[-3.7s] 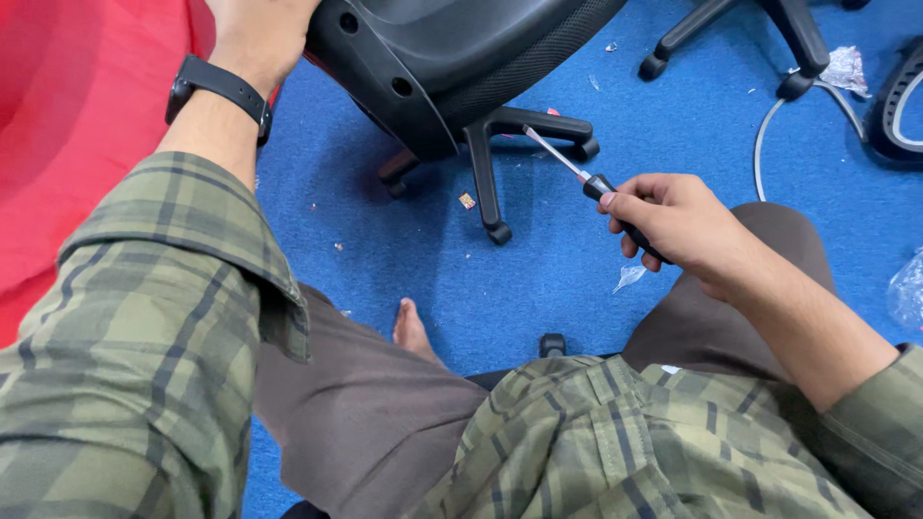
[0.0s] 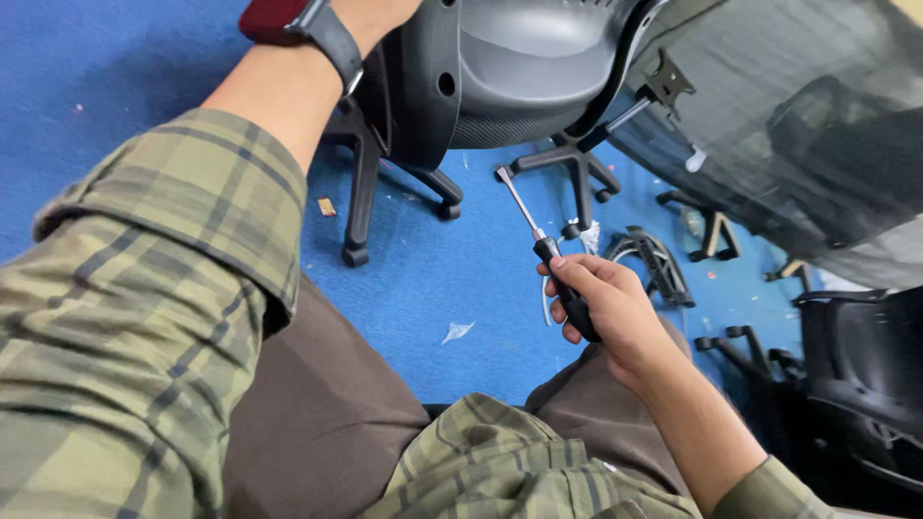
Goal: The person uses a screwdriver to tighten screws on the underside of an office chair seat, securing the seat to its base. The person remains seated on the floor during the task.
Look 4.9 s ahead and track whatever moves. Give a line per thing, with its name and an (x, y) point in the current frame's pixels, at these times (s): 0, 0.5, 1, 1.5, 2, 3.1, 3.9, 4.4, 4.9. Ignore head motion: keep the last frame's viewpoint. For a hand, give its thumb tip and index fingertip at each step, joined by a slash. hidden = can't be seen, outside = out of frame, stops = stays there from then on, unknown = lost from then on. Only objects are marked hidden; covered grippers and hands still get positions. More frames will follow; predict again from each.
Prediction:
black-handled screwdriver: (547, 251) (547, 249) (585, 235) (597, 216) (604, 213) (589, 206) (577, 214) (584, 219) (577, 220)
black office chair: hidden (476, 107) (424, 95) (450, 36) (442, 34) outside outside outside outside
right hand: (558, 262)/(541, 274) (557, 259)/(539, 270) (586, 245)/(576, 257) (598, 227)/(582, 238) (611, 213)/(598, 213) (594, 214)/(579, 213) (568, 217)/(567, 229) (582, 216)/(572, 229) (583, 214)/(567, 229)

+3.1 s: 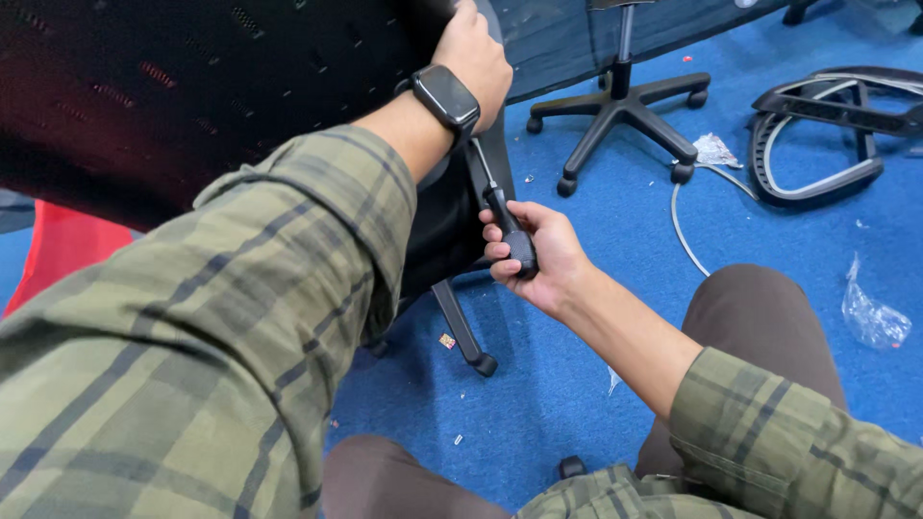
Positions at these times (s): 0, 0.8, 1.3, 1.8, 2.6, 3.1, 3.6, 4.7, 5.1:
black office chair: (288, 101) (278, 66) (276, 66) (279, 72) (272, 89) (276, 103) (285, 109) (299, 145) (309, 139)
left hand: (483, 96)/(480, 74) (487, 121)/(482, 81) (492, 125)/(485, 83) (492, 127)/(486, 85) (487, 106)/(486, 87) (488, 106)/(489, 84) (497, 87)/(497, 75) (513, 85)/(504, 72) (513, 95)/(503, 85)
right hand: (510, 203)/(491, 219) (493, 225)/(504, 232) (499, 217)/(502, 232) (502, 211)/(501, 233) (497, 201)/(488, 229) (488, 218)/(495, 245) (510, 191)/(500, 215) (488, 211)/(494, 227) (504, 188)/(489, 216)

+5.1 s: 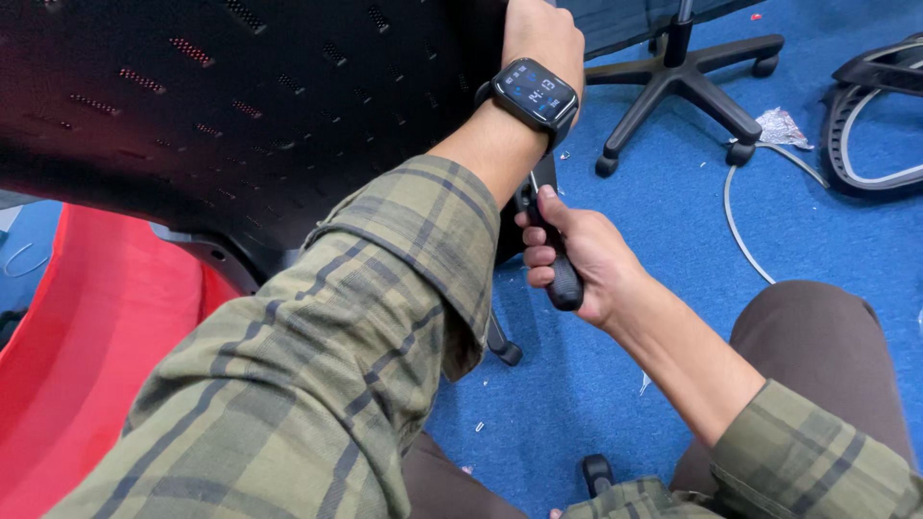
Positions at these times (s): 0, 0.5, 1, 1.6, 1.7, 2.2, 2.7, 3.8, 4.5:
black-handled screwdriver: (544, 223) (545, 226) (549, 216) (541, 219) (541, 213) (536, 210) (540, 212) (544, 203) (539, 204)
black office chair: (332, 130) (325, 131) (333, 123) (341, 170) (345, 168) (336, 176) stops
left hand: (558, 77)/(547, 65) (557, 69)/(549, 53) (552, 84)/(539, 73) (514, 153)/(514, 132) (509, 165)/(496, 136) (504, 149)/(490, 129) stops
right hand: (546, 189)/(527, 221) (528, 210)/(532, 227) (557, 180)/(531, 206) (528, 213)/(525, 236) (529, 211)/(524, 237) (529, 220)/(528, 237) (542, 202)/(531, 218) (543, 192)/(541, 222) (535, 198)/(533, 227)

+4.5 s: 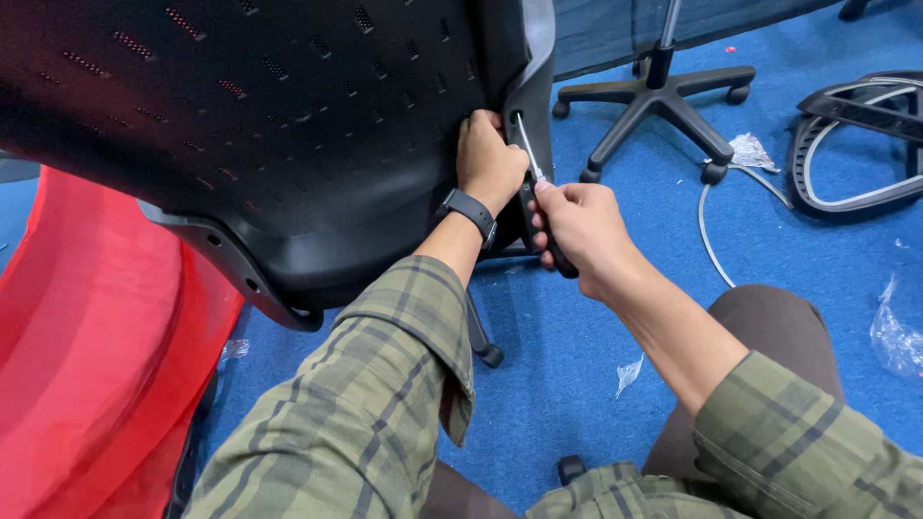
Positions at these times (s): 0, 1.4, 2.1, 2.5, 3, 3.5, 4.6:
black-handled screwdriver: (542, 190) (556, 170) (556, 168) (570, 209) (528, 269) (504, 282) (523, 232)
black office chair: (346, 161) (353, 165) (348, 164) (350, 167) (386, 183) (385, 183) (339, 170)
left hand: (513, 145)/(497, 125) (499, 198)/(501, 196) (486, 192)/(492, 184) (422, 216)/(454, 226) (297, 250)/(313, 255) (300, 250)/(326, 251) (472, 218)/(463, 222)
right hand: (539, 184)/(536, 211) (552, 170)/(554, 193) (568, 149)/(542, 173) (561, 229)/(577, 235) (538, 288)/(558, 288) (515, 301)/(533, 300) (518, 250)/(524, 261)

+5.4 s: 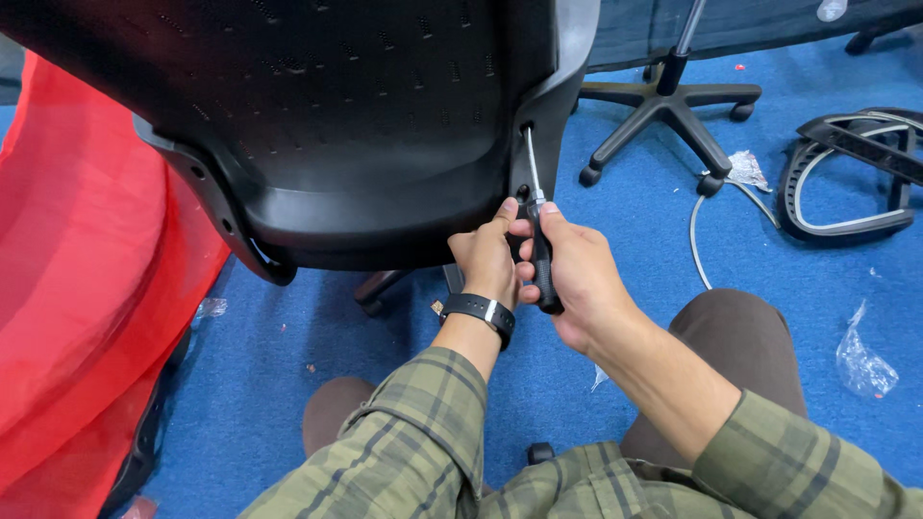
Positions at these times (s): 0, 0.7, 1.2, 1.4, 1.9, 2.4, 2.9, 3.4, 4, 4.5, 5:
black-handled screwdriver: (538, 213) (552, 202) (546, 204) (555, 199) (550, 203) (552, 201) (557, 196) (545, 205) (549, 214) stops
left hand: (507, 200)/(512, 216) (510, 196)/(507, 199) (509, 198)/(510, 201) (502, 199)/(504, 201) (495, 198)/(497, 201) (494, 199)/(496, 203) (495, 198)/(501, 207) (498, 202)/(503, 208) (496, 214)/(501, 218) stops
right hand: (548, 203)/(517, 231) (559, 187)/(542, 208) (557, 186)/(537, 219) (561, 185)/(554, 212) (554, 192)/(548, 220) (544, 204)/(549, 216) (571, 166)/(545, 199) (539, 192)/(534, 226) (547, 209)/(549, 235) (563, 187)/(536, 215) (542, 218)/(541, 241)

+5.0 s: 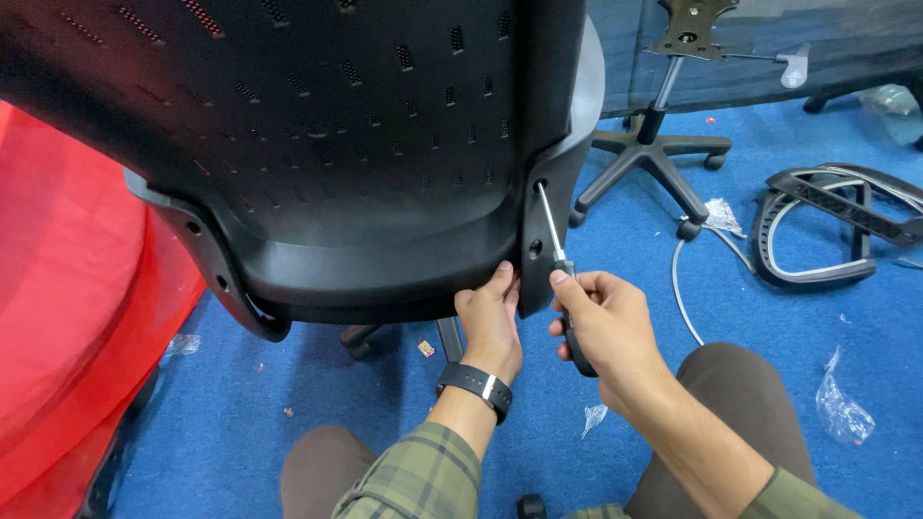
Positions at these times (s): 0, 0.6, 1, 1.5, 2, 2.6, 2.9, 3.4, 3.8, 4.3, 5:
black-handled screwdriver: (565, 272) (573, 267) (576, 267) (562, 265) (556, 269) (570, 262) (572, 257) (571, 259) (560, 266) (559, 267) (553, 330)
left hand: (504, 262)/(508, 267) (511, 264)/(504, 257) (507, 266)/(507, 258) (509, 262)/(508, 256) (524, 269)/(502, 250) (523, 264)/(508, 248) (523, 265)/(504, 244) (522, 266)/(503, 248) (520, 263)/(508, 253) (506, 256)/(515, 258) (501, 253)/(480, 260)
right hand: (558, 274)/(556, 296) (562, 265)/(553, 287) (567, 264)/(557, 284) (572, 243)/(542, 266) (551, 267)/(548, 289) (565, 257)/(563, 273) (561, 265)/(564, 290) (569, 256)/(565, 271) (558, 263)/(542, 286) (554, 265)/(554, 279) (549, 338)/(553, 356)

